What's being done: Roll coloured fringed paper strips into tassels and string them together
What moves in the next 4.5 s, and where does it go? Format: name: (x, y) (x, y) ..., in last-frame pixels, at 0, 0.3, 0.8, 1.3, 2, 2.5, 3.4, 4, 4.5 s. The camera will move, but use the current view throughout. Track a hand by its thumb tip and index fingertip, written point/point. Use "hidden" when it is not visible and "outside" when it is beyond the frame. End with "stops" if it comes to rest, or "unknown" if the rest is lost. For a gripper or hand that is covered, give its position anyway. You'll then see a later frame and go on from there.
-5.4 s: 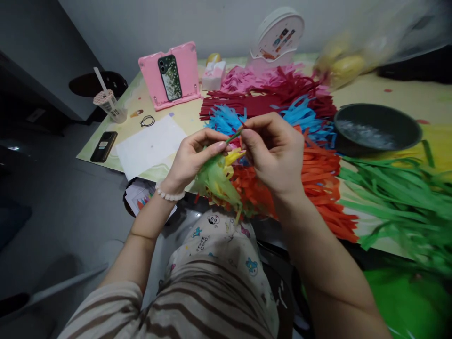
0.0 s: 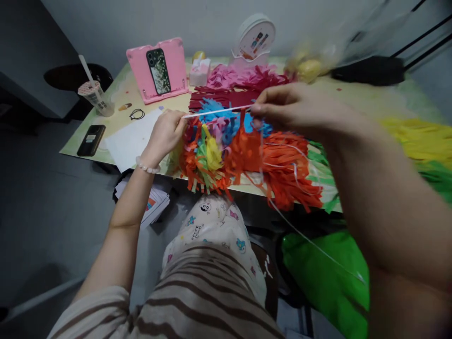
multicoloured paper tassel bunch: (208, 153) (215, 160) (205, 193) (203, 208) (228, 271) (181, 215) (233, 182) (138, 147) (153, 151)
white string: (226, 110) (225, 101) (250, 128) (272, 152) hidden hidden (284, 177) (255, 173) (242, 171)
left hand: (190, 114)/(187, 130) (220, 101)/(227, 113) (230, 162)/(214, 159) (207, 199)/(209, 191) (231, 269)/(224, 251) (186, 205)/(183, 195) (249, 169)/(243, 150) (142, 121)/(132, 114) (174, 132)/(170, 129)
right hand: (245, 112)/(251, 119) (219, 108)/(242, 114) unknown

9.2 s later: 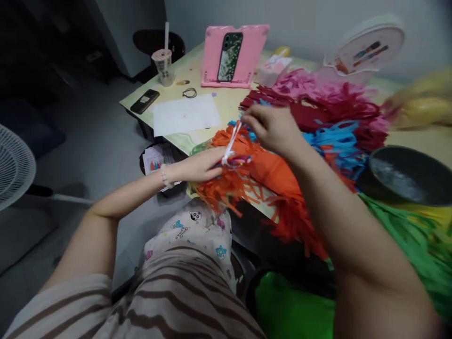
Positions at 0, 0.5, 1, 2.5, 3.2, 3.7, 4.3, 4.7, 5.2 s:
multicoloured paper tassel bunch: (220, 179) (197, 182) (184, 160) (206, 118) stops
white string: (232, 144) (195, 152) (168, 133) hidden hidden hidden hidden hidden hidden
white card packaging envelope: hidden hidden hidden (193, 168) (209, 172) (202, 187) (208, 182) (214, 182) (220, 163)
left hand: (225, 166)/(234, 161) (196, 164)/(197, 160) (177, 145)/(181, 141) (174, 150)/(168, 134) (200, 157)/(184, 160) (190, 159)/(171, 161) (193, 153)/(195, 152) (196, 155)/(196, 167) (193, 149)/(192, 163)
right hand: (238, 125)/(236, 132) (195, 145)/(196, 152) (189, 154)/(183, 141) (210, 184)/(208, 180) (224, 193)/(222, 188) (225, 191)/(210, 188) (224, 181)/(223, 182) (245, 169)/(242, 188) (235, 173)/(239, 193)

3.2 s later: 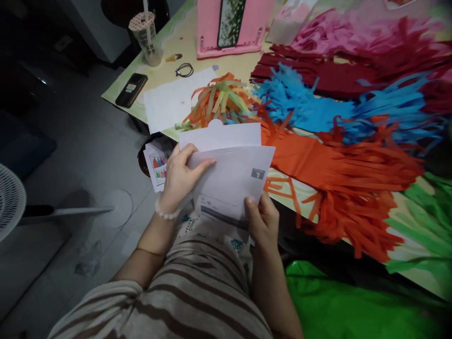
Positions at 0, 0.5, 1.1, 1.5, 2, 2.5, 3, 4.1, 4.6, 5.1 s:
white card packaging envelope: (226, 174) (222, 197) (227, 187) (237, 189) (241, 162) (245, 137) (247, 154) (232, 185) (232, 189) (228, 193)
left hand: (213, 158)/(193, 165) (204, 168)/(177, 168) (204, 156)/(204, 151) (210, 158)/(208, 170) (205, 151)/(202, 165) (204, 156)/(200, 171) (210, 182)/(204, 180) (207, 156)/(198, 162) (208, 160)/(201, 155) (213, 167)/(211, 159)
right hand: (247, 197)/(242, 189) (252, 199)/(227, 191) (246, 184)/(242, 181) (280, 169)/(273, 190) (263, 174)/(268, 196) (263, 172)/(270, 195) (281, 157)/(308, 137) (270, 167)/(277, 173) (268, 174)/(277, 171) (265, 179)/(273, 174)

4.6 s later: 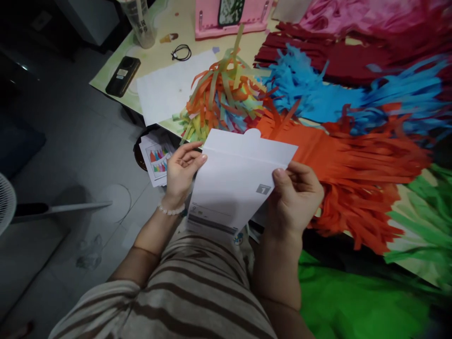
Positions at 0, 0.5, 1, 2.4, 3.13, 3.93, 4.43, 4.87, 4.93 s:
white card packaging envelope: (234, 186) (231, 190) (227, 202) (236, 201) (234, 186) (205, 180) (204, 177) (209, 179) (212, 178)
left hand: (209, 156)/(201, 149) (215, 162)/(212, 154) (204, 165)/(216, 161) (245, 169)/(252, 168) (229, 139)/(221, 153) (229, 145)/(219, 136) (223, 145)/(210, 152) (231, 150)/(219, 149) (238, 152)/(228, 142)
right hand: (273, 169)/(282, 165) (270, 174)/(278, 169) (256, 181)/(245, 179) (265, 176)/(264, 175) (269, 177)/(270, 177) (228, 178)/(236, 157) (244, 169)/(245, 161) unknown

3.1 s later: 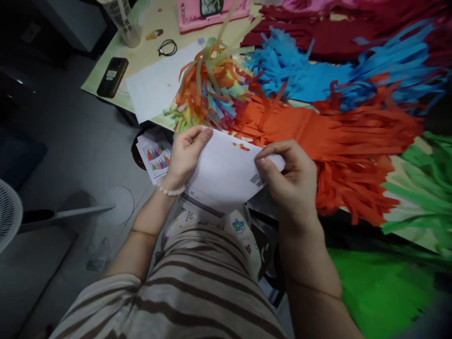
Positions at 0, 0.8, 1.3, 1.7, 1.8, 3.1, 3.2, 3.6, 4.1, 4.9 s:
white card packaging envelope: (225, 171) (197, 169) (196, 166) (201, 167) (204, 166) (204, 171) (204, 171) (205, 172) (202, 175) (152, 174)
left hand: (214, 125)/(211, 141) (215, 131)/(207, 125) (209, 131)/(200, 142) (217, 136)/(208, 137) (224, 136)/(216, 130) (209, 129)/(205, 147) (210, 130)/(205, 148) (207, 135)/(207, 144) (223, 140)/(211, 147) (146, 151)/(149, 160)
right hand: (256, 158)/(258, 158) (220, 165)/(226, 144) (232, 153)/(234, 147) unknown

